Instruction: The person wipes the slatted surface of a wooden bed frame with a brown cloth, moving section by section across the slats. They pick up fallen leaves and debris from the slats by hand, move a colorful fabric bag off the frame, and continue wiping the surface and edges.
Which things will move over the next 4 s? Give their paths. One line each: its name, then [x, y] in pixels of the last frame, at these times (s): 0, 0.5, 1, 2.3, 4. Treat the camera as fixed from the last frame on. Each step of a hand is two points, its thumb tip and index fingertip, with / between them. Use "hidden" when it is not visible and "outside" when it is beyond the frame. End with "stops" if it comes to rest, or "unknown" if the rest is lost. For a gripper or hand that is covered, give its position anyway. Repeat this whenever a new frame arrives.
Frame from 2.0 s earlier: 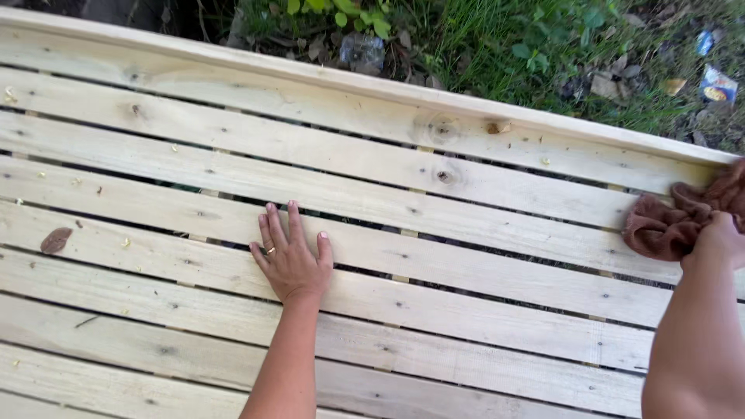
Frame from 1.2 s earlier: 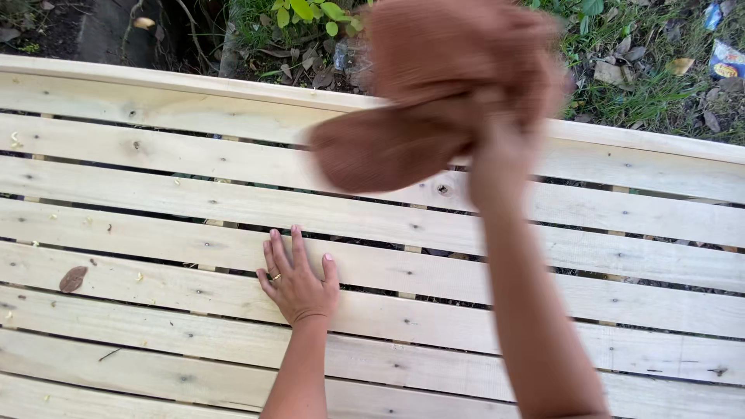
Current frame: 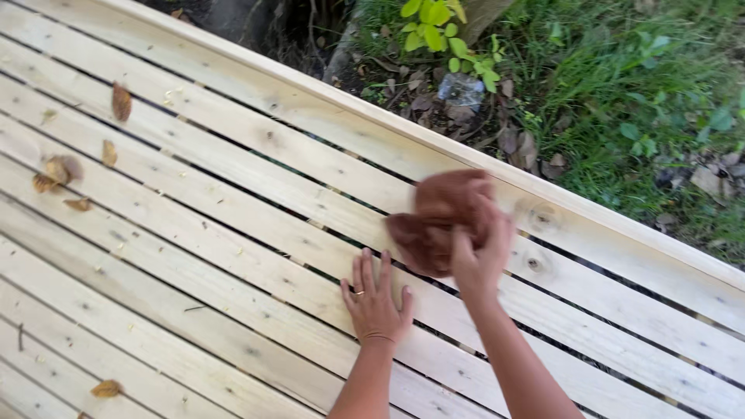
brown cloth: [440, 219] [392, 169] [407, 167] [85, 274] [18, 161]
left hand: [406, 288]/[383, 252] [415, 283]/[400, 250] [148, 312]/[111, 310] [187, 307]/[153, 302] [196, 324]/[167, 321]
right hand: [454, 224]/[473, 195] [375, 179]/[394, 144] [396, 178]/[413, 145] [114, 287]/[93, 269] [26, 161]/[31, 136]

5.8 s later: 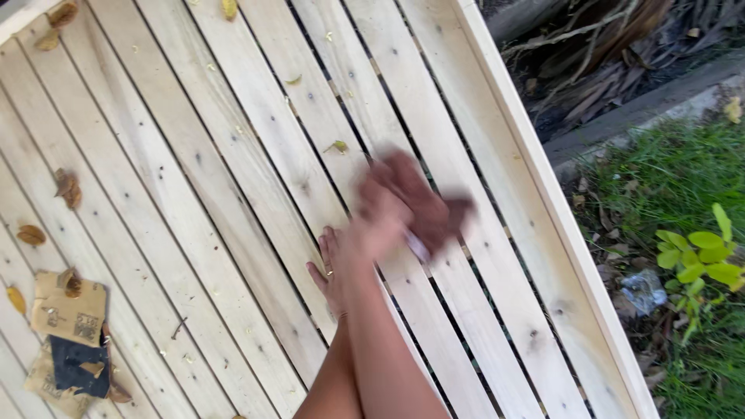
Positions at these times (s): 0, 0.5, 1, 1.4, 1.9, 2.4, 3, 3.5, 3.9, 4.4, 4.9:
brown cloth: [413, 204] [524, 320] [309, 18] [497, 164] [474, 166] [479, 183] outside outside outside outside outside
left hand: [366, 258]/[335, 228] [363, 264]/[332, 234] [366, 270]/[336, 240] [375, 273]/[345, 244] [316, 209]/[289, 180] [274, 184]/[241, 161] [282, 187]/[251, 166] [289, 186]/[257, 165] [289, 179]/[258, 158] [291, 178]/[259, 155] [299, 180]/[268, 159]
right hand: [375, 198]/[387, 178] [545, 331]/[561, 306] [356, 47]/[376, 7] [504, 160]/[533, 113] [457, 157]/[489, 141] [468, 171]/[499, 158] outside outside outside outside [229, 14]/outside

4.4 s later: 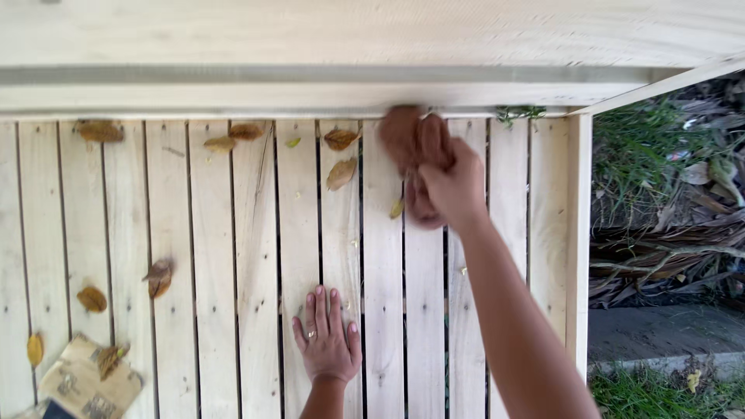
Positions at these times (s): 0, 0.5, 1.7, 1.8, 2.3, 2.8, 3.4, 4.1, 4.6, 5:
brown cloth: [417, 157] [404, 151] [264, 255] [146, 295] [532, 140] [531, 133] [537, 291] [539, 350] [270, 261] [405, 230]
left hand: [350, 324]/[331, 291] [356, 330]/[338, 297] [371, 322]/[350, 291] [364, 311]/[343, 279] [342, 302]/[322, 268] [337, 298]/[317, 266] [400, 304]/[398, 277] [312, 324]/[314, 300] [318, 341]/[291, 326] [253, 307]/[218, 286]
right hand: [448, 162]/[455, 143] [373, 185]/[410, 145] [297, 276]/[287, 232] [196, 281]/[193, 230] [530, 166]/[553, 125] [518, 178]/[542, 133] [515, 297]/[545, 286] [541, 376]/[560, 339] [271, 266]/[246, 253] [415, 255]/[415, 227]

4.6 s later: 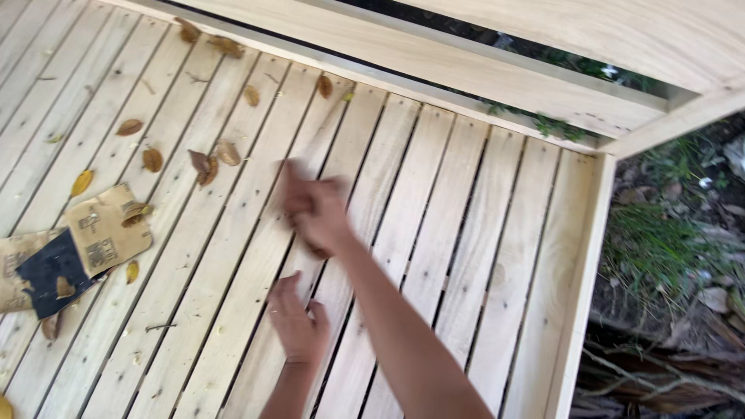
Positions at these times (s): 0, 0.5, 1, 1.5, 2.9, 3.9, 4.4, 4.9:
brown cloth: [305, 204] [406, 212] [119, 253] [212, 210] outside outside outside [81, 330]
left hand: [310, 303]/[295, 275] [266, 251]/[248, 220] [219, 283]/[193, 258] [146, 300]/[121, 263] outside outside [75, 300]/[64, 257] [103, 239]/[96, 242]
right hand: [304, 208]/[289, 188] [431, 242]/[438, 217] [214, 260]/[197, 227] [269, 214]/[253, 198] [97, 287]/[49, 287] outside [143, 285]/[85, 278] [229, 320]/[199, 319]

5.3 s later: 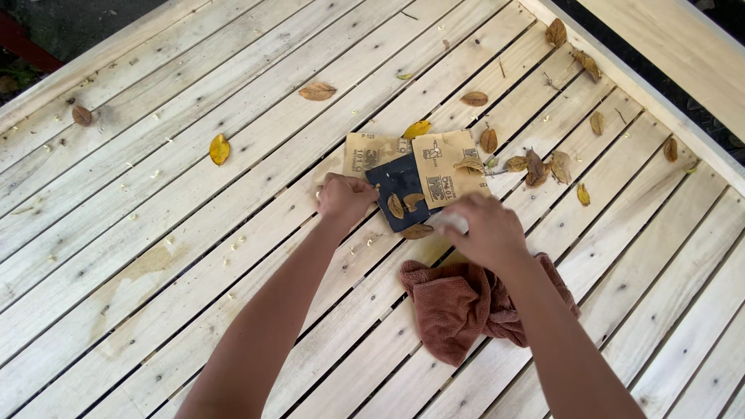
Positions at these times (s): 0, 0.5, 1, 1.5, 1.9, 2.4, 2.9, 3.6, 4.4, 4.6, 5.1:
brown cloth: [471, 305] [471, 305] [471, 305] [471, 305] [471, 305] [471, 305] [471, 305] [471, 305] [471, 305] [471, 305] [485, 269]
tan-backed sandpaper sheet: [449, 168] [530, 125] [459, 207] [453, 208] [455, 208] [527, 213] [366, 211] [628, 123] [182, 229] outside outside
black sandpaper sheet: [399, 192] [371, 203] [376, 194] [388, 199] [393, 204] [367, 224] [322, 218] [645, 200] [193, 203] outside outside
tan-backed sandpaper sheet: [372, 155] [372, 155] [372, 155] [402, 147] [407, 147] [300, 214] [298, 267] [166, 214] [106, 255] outside outside
left hand: [376, 193]/[368, 194] [338, 183]/[333, 183] [367, 179]/[333, 156] [385, 189]/[364, 164] [397, 181]/[382, 169] [338, 235]/[347, 220] [319, 223]/[332, 210] [195, 191]/[190, 194] [174, 237]/[166, 235] outside [189, 253]/[194, 244]
right hand: [451, 237]/[451, 217] [554, 155]/[546, 153] [452, 230]/[454, 223] [432, 232]/[446, 226] [433, 231]/[442, 217] [519, 219]/[513, 212] [404, 197]/[417, 152] [668, 146]/[666, 145] [250, 281]/[232, 258] [210, 314]/[185, 297] [451, 241]/[476, 217]

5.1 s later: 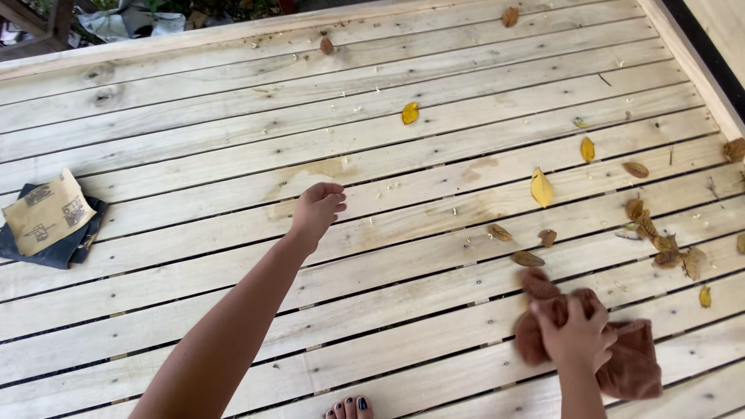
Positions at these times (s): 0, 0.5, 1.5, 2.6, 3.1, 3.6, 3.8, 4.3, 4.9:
brown cloth: [582, 338] [325, 315] [218, 289] [350, 306] [493, 105] [611, 120] [641, 141] [723, 163] [661, 395]
left hand: [337, 196]/[341, 192] [250, 150]/[257, 142] [257, 121]/[260, 110] [311, 142]/[319, 137] [393, 158]/[400, 153] [472, 182]/[483, 164] [472, 183]/[479, 161] [509, 218]/[512, 189] [501, 229]/[503, 199]
right hand: [543, 300]/[577, 292] [327, 337]/[335, 316] [243, 326]/[235, 293] [374, 344]/[360, 326] [498, 196]/[495, 173] [612, 161]/[618, 143] [610, 229]/[627, 202] [714, 220]/outside [627, 379]/[655, 390]

